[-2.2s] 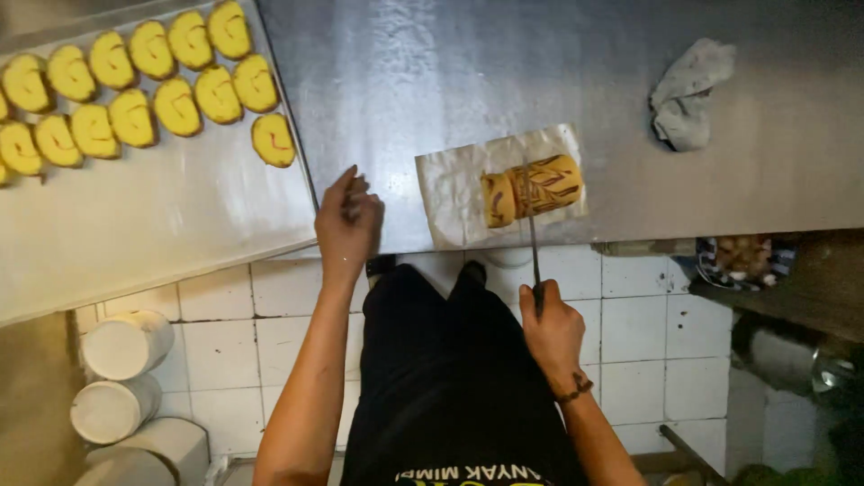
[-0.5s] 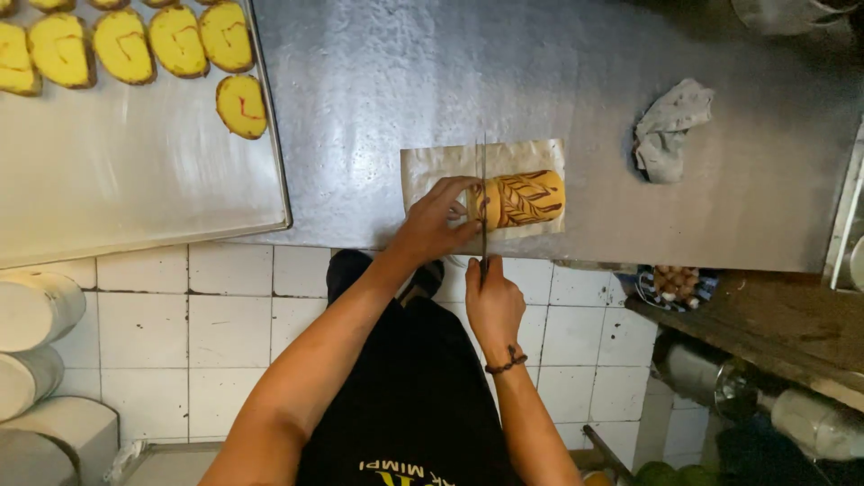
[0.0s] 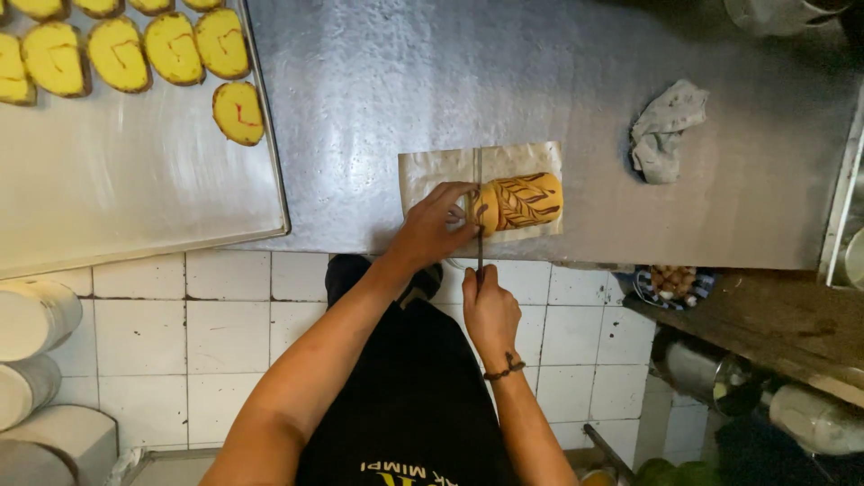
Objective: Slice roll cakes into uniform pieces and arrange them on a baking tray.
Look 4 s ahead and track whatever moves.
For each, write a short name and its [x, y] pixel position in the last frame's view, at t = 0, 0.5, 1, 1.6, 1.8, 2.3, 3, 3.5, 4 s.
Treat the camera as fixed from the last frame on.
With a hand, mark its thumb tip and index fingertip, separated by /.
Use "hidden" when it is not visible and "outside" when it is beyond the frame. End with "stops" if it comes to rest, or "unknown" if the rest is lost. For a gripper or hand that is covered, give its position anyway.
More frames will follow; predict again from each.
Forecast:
long serrated knife: [479, 223] [474, 235] [452, 222] [420, 210] [421, 209] [456, 232] [475, 209] [465, 207] [465, 243]
yellow roll cake slice: hidden [470, 211] [439, 202] [199, 156] [213, 151] [188, 138] stops
left hand: [476, 229]/[474, 185] [473, 229]/[472, 185] [433, 211]/[433, 181] [210, 159]/[194, 141] [226, 156]/[196, 134] [210, 170]/[169, 141] [478, 234]/[475, 184] [469, 230]/[468, 184] [464, 226]/[460, 186]
right hand: [469, 275]/[480, 286] [465, 281]/[476, 289] [455, 279]/[470, 286] [426, 265]/[447, 268] [422, 264]/[444, 270] [449, 283]/[468, 293] [471, 269]/[483, 276] [462, 265]/[473, 270] [461, 289]/[473, 296]

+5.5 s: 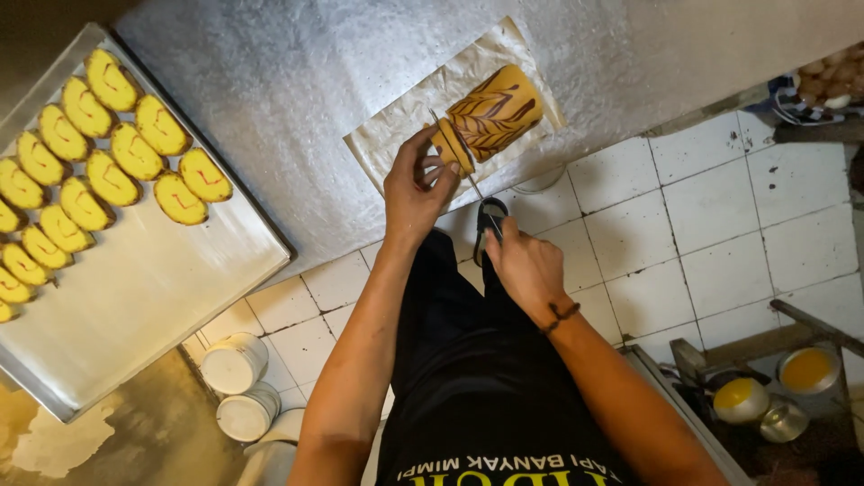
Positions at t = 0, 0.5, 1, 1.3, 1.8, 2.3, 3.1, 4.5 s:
long serrated knife: [471, 182] [474, 175] [474, 147] [491, 146] [481, 158] [549, 168] [638, 113] [423, 109]
yellow roll cake slice: [445, 150] [446, 153] [407, 156] [222, 217] [199, 206] [155, 213] stops
roll cake slice with red jam: [460, 143] [460, 143] [460, 143] [460, 143] [460, 143] [444, 157] [404, 149] [135, 232]
left hand: [456, 166]/[435, 127] [447, 166]/[428, 129] [404, 163]/[393, 137] [225, 214]/[204, 200] [200, 213]/[168, 205] [447, 170]/[392, 129] [402, 157]/[382, 129] [214, 236]/[122, 217]
right hand: [488, 233]/[509, 236] [491, 231]/[509, 234] [499, 209]/[522, 208] [507, 202]/[534, 204] [497, 212]/[524, 210] [536, 226]/[552, 232] [624, 198]/[644, 209] [436, 180]/[462, 190]

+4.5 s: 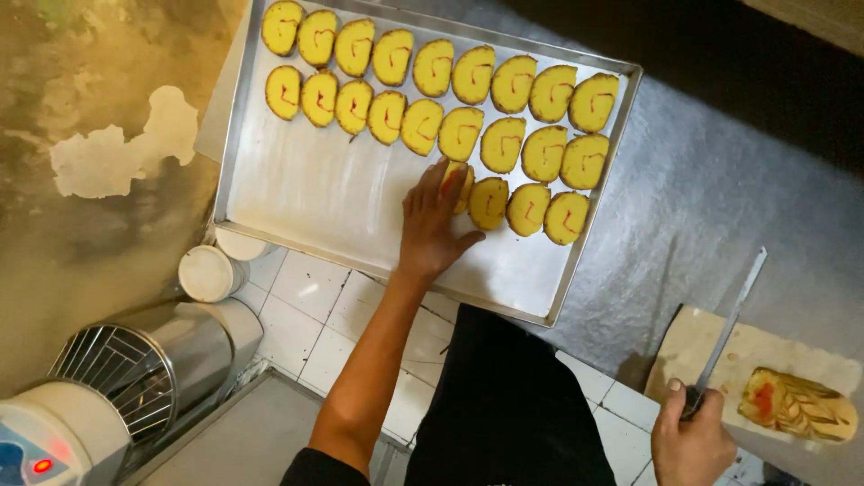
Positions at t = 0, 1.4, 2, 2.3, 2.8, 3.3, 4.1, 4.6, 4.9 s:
long serrated knife: [725, 335] [744, 394] [754, 388] [762, 387] [758, 389] [748, 409] [711, 414] [707, 408] [703, 414]
roll cake slice with red jam: [456, 186] [468, 203] stops
roll cake slice with red jam: hidden hidden hidden hidden [785, 423] [777, 424] [765, 423] [769, 429] [767, 436]
left hand: [481, 236]/[461, 165] [725, 425]/[770, 366] [731, 423]/[775, 371] [736, 423]/[780, 370] [733, 413]/[772, 367] [734, 416]/[772, 368] [723, 412]/[765, 360] [696, 389]/[778, 366] [712, 405]/[787, 375]
right hand: [677, 381]/[687, 407] [708, 443]/[712, 454] [717, 434]/[723, 446] [721, 435]/[724, 445] [712, 439]/[718, 454] [708, 453]/[714, 466] [680, 451]/[685, 461] stops

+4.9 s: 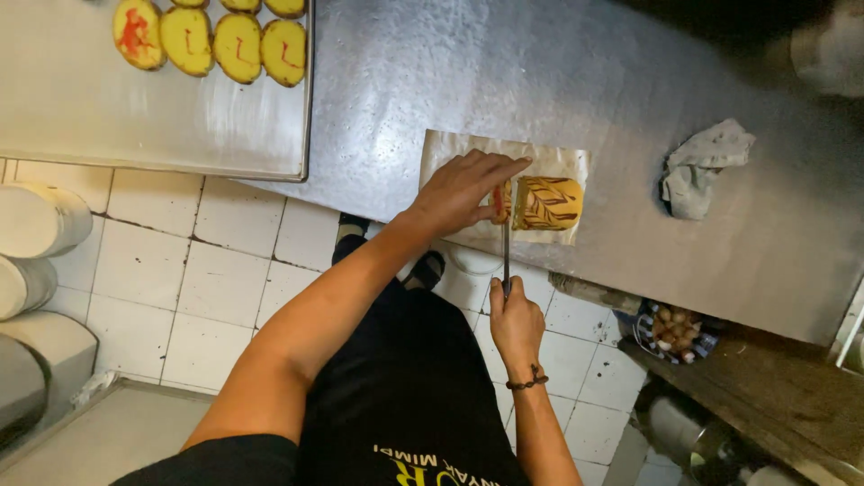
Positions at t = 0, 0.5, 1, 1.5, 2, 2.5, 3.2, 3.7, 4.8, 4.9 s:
long serrated knife: [508, 240] [527, 218] [547, 206] [517, 188] [510, 199] [609, 264] [582, 284] [560, 358] outside [529, 480]
roll cake slice with red jam: [501, 201] [461, 203] [106, 127] [89, 41] stops
left hand: [494, 218]/[528, 159] [477, 214]/[474, 196] [146, 122]/[142, 115] [171, 130]/[101, 85] [175, 115]/[92, 87] [467, 224]/[462, 181] [476, 181]/[478, 163] [500, 175]/[496, 163] [627, 334]/[650, 310] [626, 354]/[634, 332]
right hand: [496, 280]/[505, 292] [515, 280]/[530, 290] [533, 262]/[545, 272] [506, 248]/[516, 257] [490, 256]/[506, 264] [569, 309]/[570, 324] [555, 322]/[558, 335] [531, 381]/[527, 394] outside outside

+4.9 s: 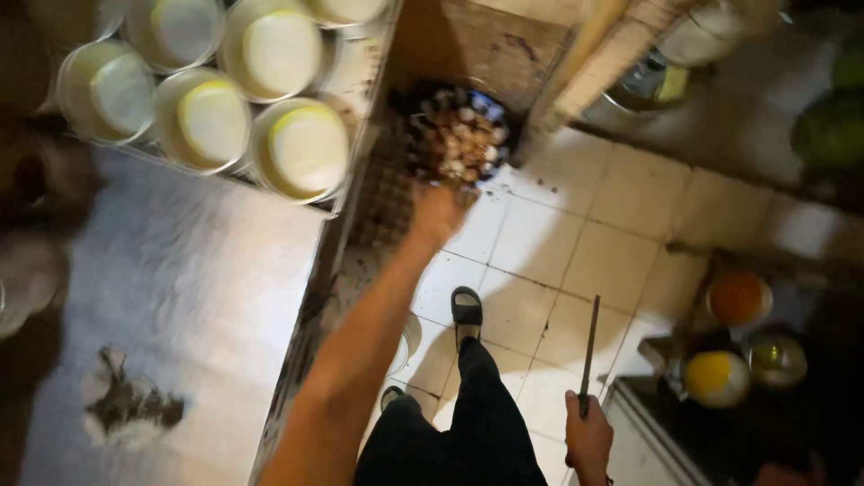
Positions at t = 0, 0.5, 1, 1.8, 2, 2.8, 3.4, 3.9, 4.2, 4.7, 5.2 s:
long serrated knife: [590, 358] [520, 193] [205, 424] [166, 422] [202, 430] [219, 419] [203, 422] [197, 380] [209, 361] [224, 337] [171, 421]
left hand: [475, 198]/[453, 173] [307, 402]/[297, 390] [177, 476]/[87, 473] [165, 470]/[97, 466] [167, 470]/[102, 464] [170, 465]/[112, 459] [174, 463]/[108, 451] outside outside outside outside
right hand: [572, 394]/[573, 410] [503, 235]/[506, 238] [250, 461]/[262, 440] [219, 456]/[230, 444] [242, 463]/[253, 453] [259, 451]/[273, 440] [248, 454]/[262, 443] [248, 406]/[264, 395] unknown

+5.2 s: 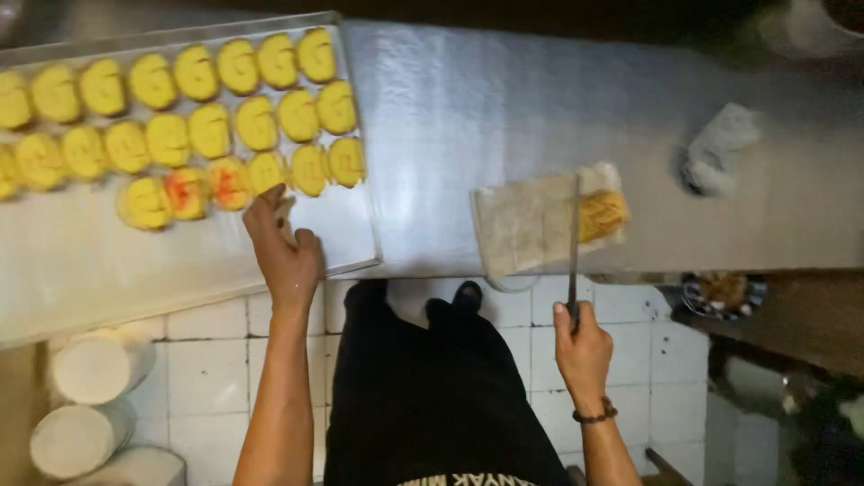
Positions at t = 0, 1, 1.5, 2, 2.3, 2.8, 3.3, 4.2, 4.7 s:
long serrated knife: [574, 252] [562, 213] [574, 252] [575, 240] [569, 248] [557, 242] [584, 197] [504, 179] [575, 237]
yellow roll cake slice: hidden hidden [584, 223] [578, 224] [571, 226] [557, 226] [372, 226] [153, 202] [99, 216]
left hand: [293, 228]/[278, 194] [567, 251]/[559, 200] [570, 247]/[561, 198] [571, 241]/[560, 203] [568, 240]/[557, 201] [569, 245]/[536, 189] [369, 216]/[361, 194] [164, 222]/[131, 207] [336, 203]/[317, 177]
right hand: [560, 307]/[569, 316] [562, 266]/[575, 272] [572, 302]/[582, 308] [570, 287]/[583, 294] [566, 292]/[581, 299] [555, 296]/[569, 305] [584, 249]/[598, 255] [504, 235]/[522, 234] [561, 290]/[569, 298]

